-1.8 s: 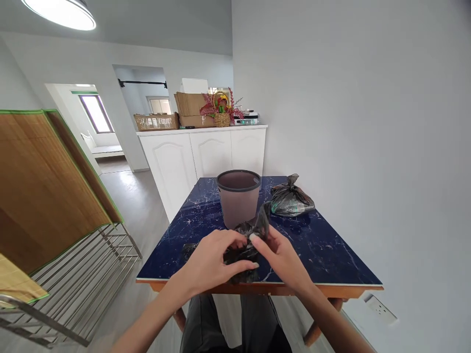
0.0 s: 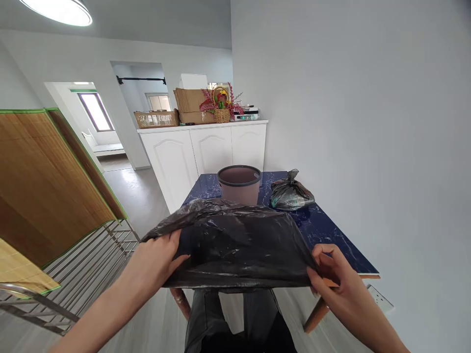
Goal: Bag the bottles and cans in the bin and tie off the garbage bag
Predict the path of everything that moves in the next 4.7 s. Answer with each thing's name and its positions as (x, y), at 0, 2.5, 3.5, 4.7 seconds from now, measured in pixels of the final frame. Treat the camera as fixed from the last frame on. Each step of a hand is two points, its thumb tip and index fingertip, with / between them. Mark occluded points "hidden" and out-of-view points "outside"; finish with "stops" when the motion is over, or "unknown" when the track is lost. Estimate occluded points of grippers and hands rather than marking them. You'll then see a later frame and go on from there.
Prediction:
black bin liner: (235, 245) (241, 189) (240, 187) (237, 191)
small mauve waste bin: (240, 187) (240, 187) (240, 187) (234, 199)
left hand: (182, 249)/(182, 232) (215, 181)/(212, 155) (217, 167)/(216, 169) (201, 223)/(200, 218)

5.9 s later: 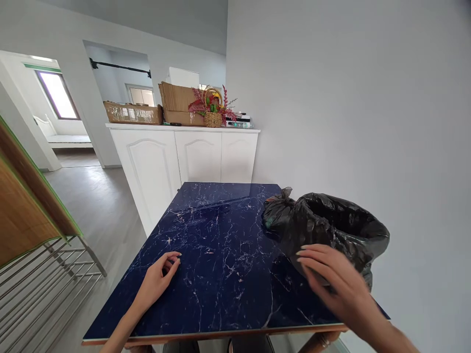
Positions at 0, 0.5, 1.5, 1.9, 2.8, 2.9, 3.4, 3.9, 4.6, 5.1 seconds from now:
black bag used for bottles and cans: (278, 213) (278, 213) (278, 213) (278, 213) (279, 208) (279, 208) (273, 210) (268, 211) (239, 225) (226, 230)
left hand: (181, 260)/(181, 256) (190, 256)/(189, 254) (207, 229)/(206, 228) (207, 230)/(207, 229) (207, 231)/(208, 232) (207, 231)/(207, 232) (207, 232)/(207, 233) (205, 233)/(207, 234) (208, 227)/(209, 223) (216, 234)/(216, 234)
right hand: (306, 271)/(294, 259) (244, 233)/(242, 233) (258, 218)/(257, 218) (263, 217)/(260, 213) (269, 218)/(270, 213) (266, 219)/(267, 214) (259, 223)/(258, 223) (252, 225)/(249, 226) (211, 248)/(207, 248) (235, 229)/(231, 224)

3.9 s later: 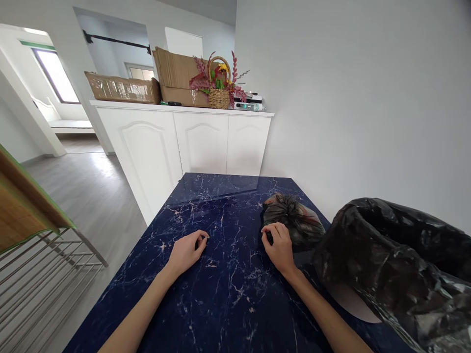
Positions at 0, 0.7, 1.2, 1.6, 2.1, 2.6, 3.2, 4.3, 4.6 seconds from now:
black bag used for bottles and cans: (293, 220) (253, 241) (236, 247) (232, 248) (229, 260) (225, 306) (229, 304) (243, 308) (245, 301)
clear bottle with teal cap: hidden hidden hidden (233, 268) (233, 268) (228, 290) (221, 326) (144, 277) (146, 232)
left hand: (207, 239)/(208, 240) (210, 234)/(211, 228) (220, 245)/(220, 244) (193, 232)/(196, 231) (185, 233)/(187, 239) (194, 286)/(197, 270) outside (76, 278)/(89, 265) (141, 209)/(133, 211)
right hand: (266, 233)/(262, 234) (214, 265)/(208, 265) (245, 239)/(240, 233) (264, 226)/(264, 227) (264, 242)/(260, 241) (270, 302)/(250, 292) outside/(231, 351) (284, 328)/(277, 303) (286, 329)/(278, 306)

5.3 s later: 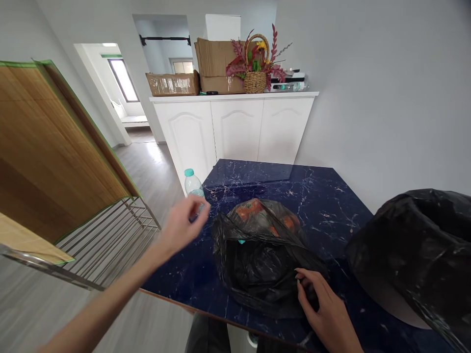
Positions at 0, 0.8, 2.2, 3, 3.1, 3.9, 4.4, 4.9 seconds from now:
black bag used for bottles and cans: (265, 257) (271, 256) (264, 260) (267, 250) (266, 246) (275, 229) (268, 251) (268, 251)
clear bottle with teal cap: (250, 241) (249, 239) (179, 206) stops
orange soda can: (249, 210) (249, 210) (249, 210) (249, 210) (249, 210) (247, 215) (158, 252) (164, 237)
orange soda can: (284, 225) (284, 225) (284, 225) (284, 225) (284, 226) (284, 234) (284, 239) (283, 242)
left hand: (206, 206)/(205, 205) (245, 239)/(238, 236) (180, 186)/(168, 178) (248, 239)/(254, 223) (248, 231)/(249, 214) (243, 230)/(239, 206) (167, 253)/(160, 236) (177, 231)/(164, 210)
right hand: (298, 287)/(294, 272) (299, 288)/(294, 271) (297, 288)/(293, 271) (287, 245)/(276, 224) (290, 241)/(275, 218) (291, 226)/(286, 220) (290, 229)/(290, 216) (286, 238)/(289, 221)

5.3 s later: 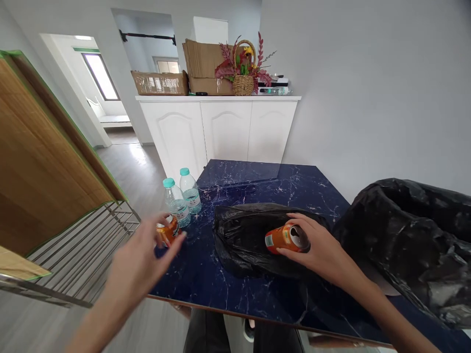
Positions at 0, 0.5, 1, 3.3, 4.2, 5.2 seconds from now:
black bag used for bottles and cans: (258, 238) (258, 238) (258, 238) (273, 262) (281, 287) (263, 256)
orange soda can: (285, 239) (235, 258) (150, 253) hidden (154, 249) (154, 249)
left hand: (186, 238)/(169, 216) (235, 273)/(226, 239) (168, 256)/(146, 251) (134, 265)/(144, 255) outside/(247, 303) (278, 319)/(281, 268)
right hand: (281, 245)/(284, 225) (277, 284)/(270, 239) (302, 279)/(293, 256) (391, 297)/(346, 261) (264, 255)/(257, 232) (271, 222)/(272, 214)

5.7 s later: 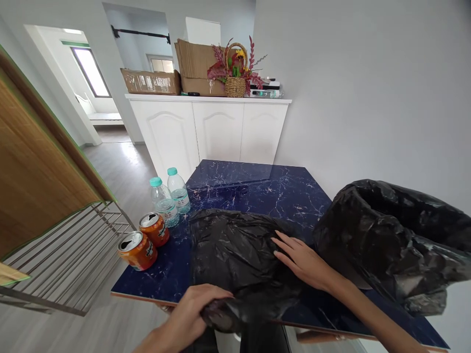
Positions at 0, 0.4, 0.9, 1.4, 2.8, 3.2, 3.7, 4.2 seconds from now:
black bag used for bottles and cans: (243, 263) (236, 249) (238, 246) (238, 246) (237, 266) (227, 266) (223, 260) (232, 259)
left hand: (212, 310)/(234, 301) (186, 231)/(191, 220) (252, 254)/(254, 232) (216, 231)/(218, 216) (255, 320)/(264, 311) (206, 307)/(214, 300) (241, 323)/(246, 293) (242, 319)/(249, 305)
right hand: (279, 257)/(269, 239) (289, 264)/(285, 266) (258, 253)/(251, 234) (265, 255)/(260, 235) (252, 269)/(242, 252) (226, 241)/(228, 220) (227, 254)/(214, 242) (241, 233)/(242, 223)

